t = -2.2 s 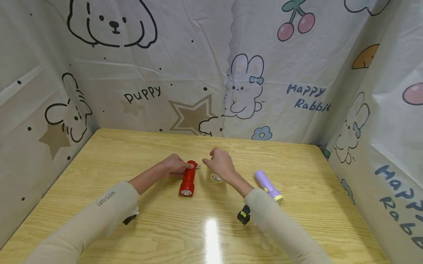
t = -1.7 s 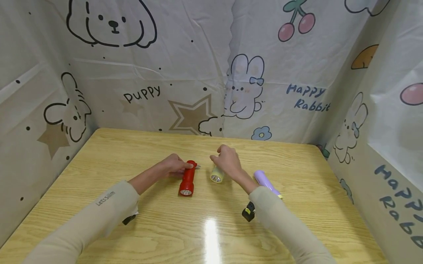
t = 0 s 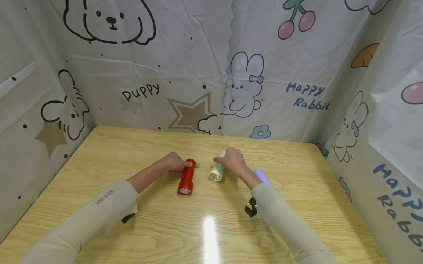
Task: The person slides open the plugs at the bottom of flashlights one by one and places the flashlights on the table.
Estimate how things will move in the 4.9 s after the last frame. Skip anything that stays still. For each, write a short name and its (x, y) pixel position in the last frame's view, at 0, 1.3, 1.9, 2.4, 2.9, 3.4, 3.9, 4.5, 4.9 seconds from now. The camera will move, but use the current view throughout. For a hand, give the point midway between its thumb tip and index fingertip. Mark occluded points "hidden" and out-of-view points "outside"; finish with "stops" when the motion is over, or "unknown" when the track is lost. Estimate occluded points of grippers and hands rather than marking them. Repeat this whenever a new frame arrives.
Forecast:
mint green flashlight with yellow rim: (219, 167) (221, 167) (223, 168) (224, 167) (224, 165) (225, 164) (224, 161) (222, 157) (221, 155)
left hand: (185, 164) (185, 164) (185, 164) (185, 164) (184, 164) (182, 160) (183, 150) (188, 143) (191, 140)
right hand: (215, 159) (217, 161) (217, 161) (218, 159) (217, 158) (218, 158) (217, 156) (215, 150) (215, 148)

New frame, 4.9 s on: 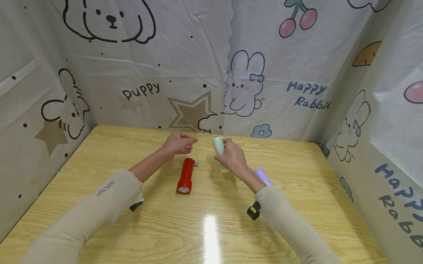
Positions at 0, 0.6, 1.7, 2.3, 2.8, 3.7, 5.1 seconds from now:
mint green flashlight with yellow rim: (221, 154) (220, 150) (220, 147) stops
left hand: (191, 139) (197, 137) (208, 137) (210, 137) (210, 137) (210, 138) (208, 133)

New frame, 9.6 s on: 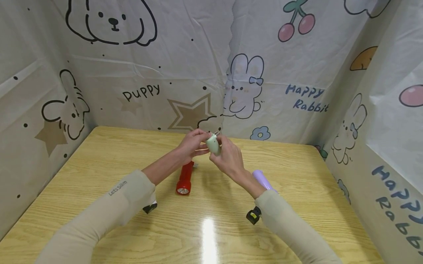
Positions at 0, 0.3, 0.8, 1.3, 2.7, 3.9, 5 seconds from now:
mint green flashlight with yellow rim: (214, 147) (214, 147) (215, 148) (216, 150) (217, 162) (218, 170) (218, 176)
left hand: (206, 135) (206, 135) (208, 136) (209, 139) (210, 147) (212, 155) (212, 162)
right hand: (210, 147) (210, 147) (210, 147) (211, 147) (211, 156) (212, 165) (212, 171)

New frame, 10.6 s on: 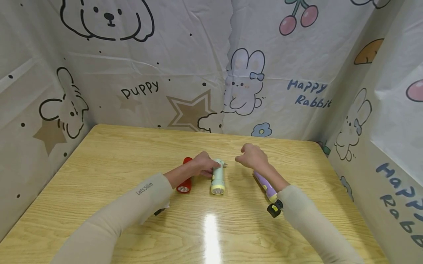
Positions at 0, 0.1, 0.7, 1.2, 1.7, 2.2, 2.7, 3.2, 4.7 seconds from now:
right hand: (234, 155) (236, 156) (244, 158) (249, 161) (251, 165) (252, 169) (253, 172) (255, 177) (255, 172)

